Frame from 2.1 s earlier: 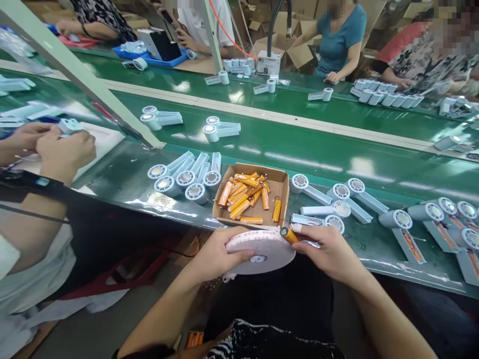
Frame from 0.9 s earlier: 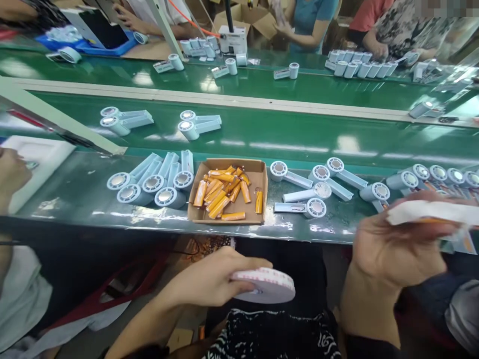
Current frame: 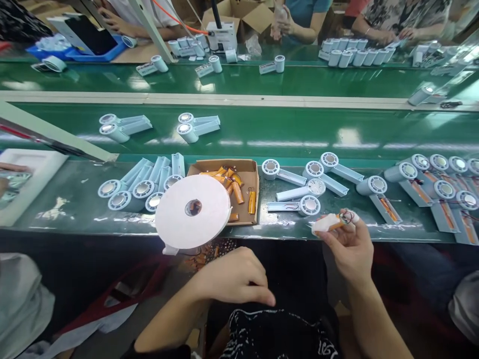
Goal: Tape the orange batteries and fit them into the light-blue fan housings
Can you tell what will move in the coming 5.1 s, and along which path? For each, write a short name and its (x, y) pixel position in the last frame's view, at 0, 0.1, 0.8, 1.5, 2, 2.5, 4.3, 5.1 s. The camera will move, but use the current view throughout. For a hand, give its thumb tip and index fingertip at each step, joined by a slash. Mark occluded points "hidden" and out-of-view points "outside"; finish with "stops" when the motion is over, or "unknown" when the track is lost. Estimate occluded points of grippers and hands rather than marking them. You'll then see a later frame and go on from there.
orange battery: (333, 223) (337, 217) (322, 249) (340, 248) hidden hidden hidden (300, 230)
light-blue fan housing: (299, 205) (299, 205) (293, 221) (295, 207) (288, 211) (288, 211) (295, 227) (295, 228)
left hand: (280, 287)/(268, 297) (291, 272)/(285, 273) (296, 239)/(293, 229) (293, 239)/(303, 230) (314, 255)/(309, 243) (308, 291)/(302, 287) (291, 231)/(288, 234) (289, 215)/(290, 217)
right hand: (319, 235)/(337, 217) (322, 223)/(344, 205) (318, 259)/(324, 231) (335, 254)/(345, 233) unknown

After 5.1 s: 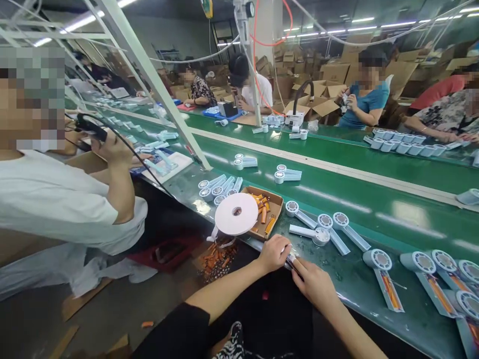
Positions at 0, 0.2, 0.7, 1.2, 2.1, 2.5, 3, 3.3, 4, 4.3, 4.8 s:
white double-sided tape roll: (237, 212) (237, 212) (237, 212) (237, 214) (227, 215) (230, 218) (242, 221) (244, 213) stops
orange battery: (295, 264) hidden hidden hidden (337, 191) stops
light-blue fan housing: (290, 259) (287, 258) (287, 244) (314, 180) (333, 186) stops
orange battery: hidden hidden hidden hidden (243, 193) (212, 175) (243, 171) (338, 170) (323, 171) (317, 180) (309, 180)
light-blue fan housing: (286, 177) (286, 177) (286, 177) (286, 177) (286, 177) (286, 177) (286, 177) (286, 177) (311, 187) (311, 186) (307, 180)
left hand: (289, 246)/(290, 250) (287, 245)/(289, 248) (262, 250)/(270, 239) (212, 224)/(233, 214) (218, 235)/(222, 214) (219, 232)/(228, 218) (245, 240)/(246, 220) (250, 223)/(255, 209) (306, 194)/(307, 195) (313, 192)/(311, 190) (292, 194)/(299, 188)
right hand: (295, 270)/(290, 264) (289, 269)/(289, 266) (296, 258)/(294, 260) (308, 180)/(311, 178) (265, 221)/(265, 216) (254, 215)/(251, 209) (279, 195)/(286, 193) (350, 181)/(366, 175) (321, 190)/(324, 189) (321, 198)/(321, 198) (316, 196)/(316, 196)

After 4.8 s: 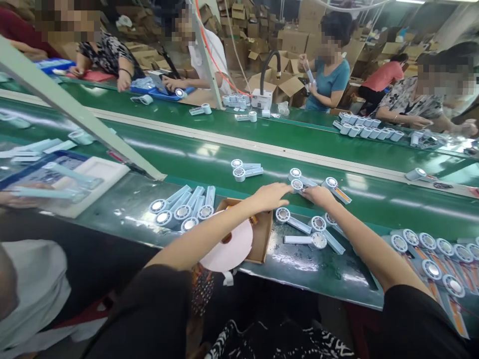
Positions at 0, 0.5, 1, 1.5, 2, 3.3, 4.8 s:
white double-sided tape roll: (227, 241) (222, 236) (203, 232) (194, 230) (203, 237) (236, 244) (270, 210)
orange battery: (327, 200) (349, 206) stops
light-blue fan housing: (302, 187) (341, 201) stops
orange battery: hidden hidden hidden (252, 218) (258, 226) (283, 227) (375, 196)
light-blue fan housing: (302, 177) (302, 177) (302, 177) (302, 177) (302, 177) (302, 177) (347, 190)
left hand: (284, 203)/(289, 194) (210, 265)/(224, 238) (202, 254)/(197, 235) (197, 256)/(191, 234) (203, 259)/(210, 237) (246, 262)/(245, 243) (335, 195)/(332, 191)
right hand: (305, 195)/(304, 194) (256, 220)/(253, 215) (229, 274)/(231, 279) (252, 224)/(254, 223) (262, 233)/(266, 218) (284, 225)/(288, 215) (375, 197)/(376, 193)

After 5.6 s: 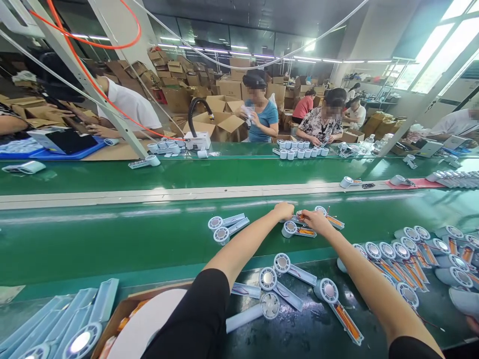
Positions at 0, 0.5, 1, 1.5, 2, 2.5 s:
white double-sided tape roll: (153, 322) (153, 322) (153, 322) (153, 322) outside outside
orange battery: (300, 214) (305, 220) (312, 227) (320, 237) stops
light-blue fan housing: (294, 215) (301, 218) (296, 214) (308, 232) stops
pair of light-blue fan housings: (225, 227) (225, 227) (235, 223) (249, 256) (239, 274) (239, 274)
light-blue fan housing with grille: (260, 309) (260, 309) (260, 309) (260, 309) (252, 323) (258, 325)
left hand: (294, 220)/(291, 215) (299, 215)/(295, 209) (241, 222)/(239, 213) (242, 279)/(250, 242) outside outside/(164, 347)
right hand: (304, 218)/(300, 218) (302, 220)/(298, 218) (305, 219)/(302, 220) (307, 300)/(300, 289) (239, 358)/(230, 338) outside/(254, 330)

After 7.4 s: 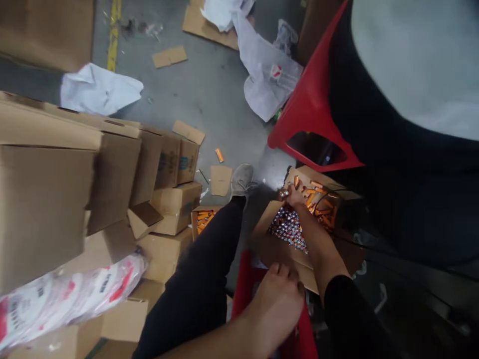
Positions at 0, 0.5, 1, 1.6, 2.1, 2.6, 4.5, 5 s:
handful of orange batteries: (288, 191) (294, 189) (302, 197) outside hidden hidden hidden hidden
left hand: (297, 298)/(294, 291) (307, 309)/(303, 299) (299, 303)/(299, 297) (311, 265)/(308, 258) unknown
right hand: (285, 197)/(289, 185) (287, 193)/(289, 185) (299, 182)/(301, 184) outside unknown

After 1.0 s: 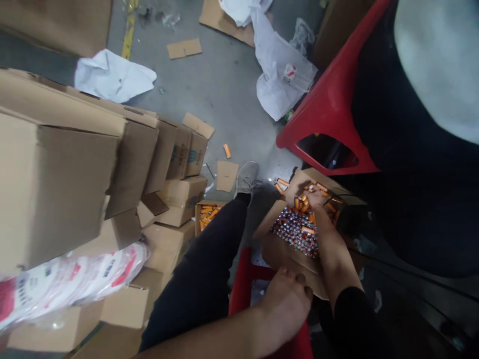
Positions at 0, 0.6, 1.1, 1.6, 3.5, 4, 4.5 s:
handful of orange batteries: (305, 199) outside hidden hidden hidden hidden hidden
left hand: (301, 303)/(300, 297) (314, 266)/(311, 259) unknown
right hand: (304, 184)/(305, 186) outside unknown

